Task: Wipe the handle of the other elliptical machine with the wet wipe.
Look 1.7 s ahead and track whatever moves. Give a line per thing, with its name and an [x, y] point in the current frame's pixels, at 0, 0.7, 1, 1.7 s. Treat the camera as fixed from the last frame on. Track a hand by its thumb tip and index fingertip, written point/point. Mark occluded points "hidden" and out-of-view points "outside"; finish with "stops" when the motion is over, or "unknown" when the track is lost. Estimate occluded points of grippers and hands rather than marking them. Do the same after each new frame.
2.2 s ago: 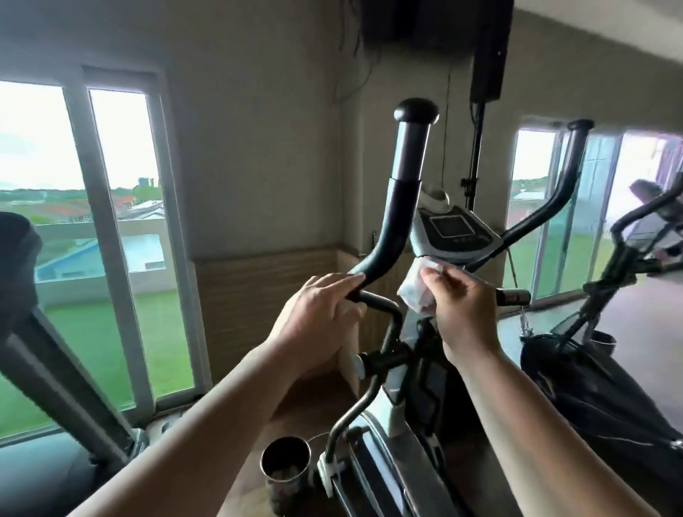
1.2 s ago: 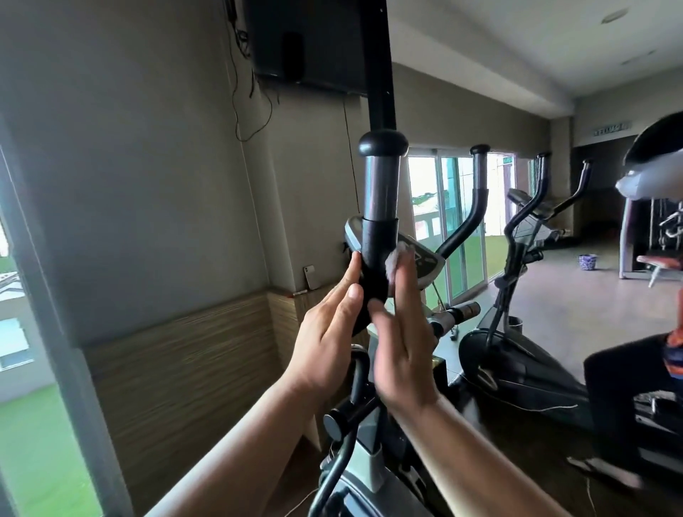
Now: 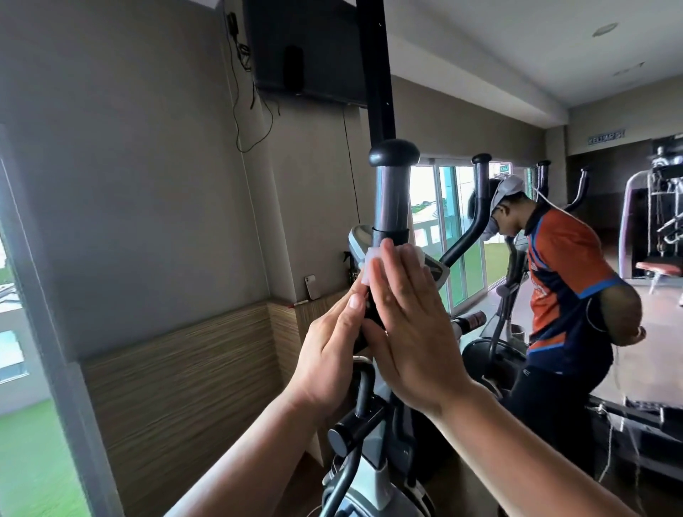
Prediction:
white wet wipe: [391, 262] [392, 262] [389, 266] [405, 270]
left hand: [364, 290]/[374, 267] [361, 291]/[372, 269] [357, 292]/[373, 268] [343, 303]/[368, 279]
right hand: [370, 312]/[379, 257] [368, 307]/[374, 254] [370, 307]/[377, 254] [374, 300]/[420, 265]

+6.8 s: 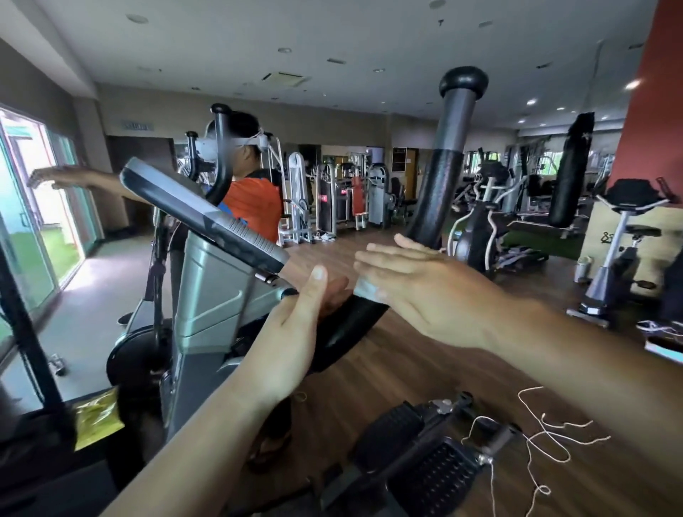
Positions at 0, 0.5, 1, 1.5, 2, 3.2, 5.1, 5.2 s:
white wet wipe: hidden [360, 304] [341, 316] [326, 321] [315, 323] hidden hidden [452, 190]

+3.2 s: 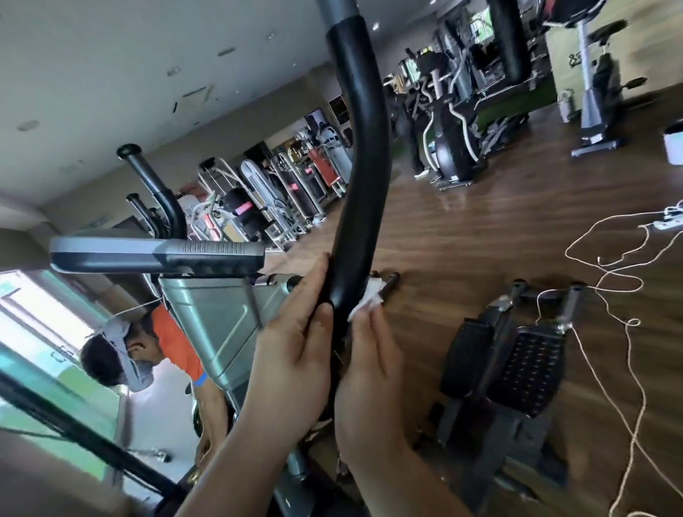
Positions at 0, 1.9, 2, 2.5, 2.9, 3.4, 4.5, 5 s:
white wet wipe: hidden hidden [372, 71] [434, 95] [499, 109] [463, 149] [313, 275] [337, 284]
left hand: [323, 307]/[322, 253] [377, 185]/[368, 100] [379, 186]/[367, 102] [469, 187]/[441, 137] [507, 197]/[483, 169] [459, 204]/[431, 192] [302, 246]/[291, 267] [298, 248]/[293, 272]

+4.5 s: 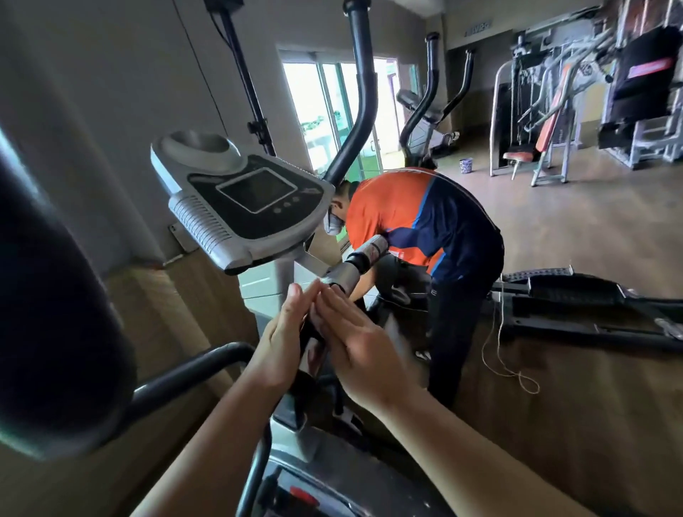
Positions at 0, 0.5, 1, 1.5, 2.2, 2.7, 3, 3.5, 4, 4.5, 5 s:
white wet wipe: [317, 314] [304, 357] [320, 332] [331, 328] [325, 313] [394, 253] [380, 234] [374, 236] [378, 248] [378, 239] [377, 236]
left hand: [299, 284]/[326, 279] [287, 284]/[326, 285] [294, 280]/[326, 284] [294, 280]/[327, 288] [308, 287]/[343, 300] [381, 206]/[382, 230] [390, 203]/[393, 239] [378, 203]/[383, 242] [381, 206]/[381, 240] [379, 214]/[384, 244] [380, 225]/[381, 243]
right hand: [325, 320]/[314, 293] [312, 367]/[304, 335] [324, 345]/[331, 318] [334, 331]/[329, 313] [329, 316]/[327, 299] [398, 242]/[386, 246] [382, 233]/[378, 229] [376, 242]/[374, 232] [379, 256]/[381, 248] [378, 246]/[378, 238] [380, 230]/[376, 241]

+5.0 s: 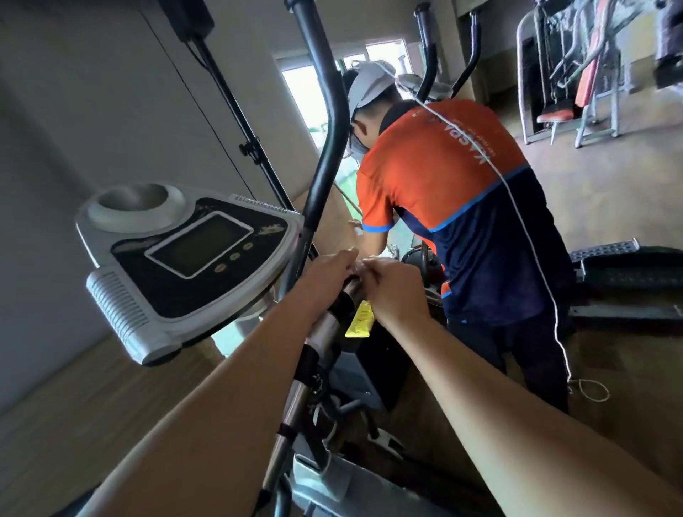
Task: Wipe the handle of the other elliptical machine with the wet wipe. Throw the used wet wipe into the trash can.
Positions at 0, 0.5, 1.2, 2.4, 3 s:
white wet wipe: [359, 270] [351, 273] outside outside outside
left hand: [360, 257]/[364, 278] [345, 321]/[336, 297] outside outside outside
right hand: [362, 262]/[361, 273] [357, 262]/[356, 275] outside outside outside

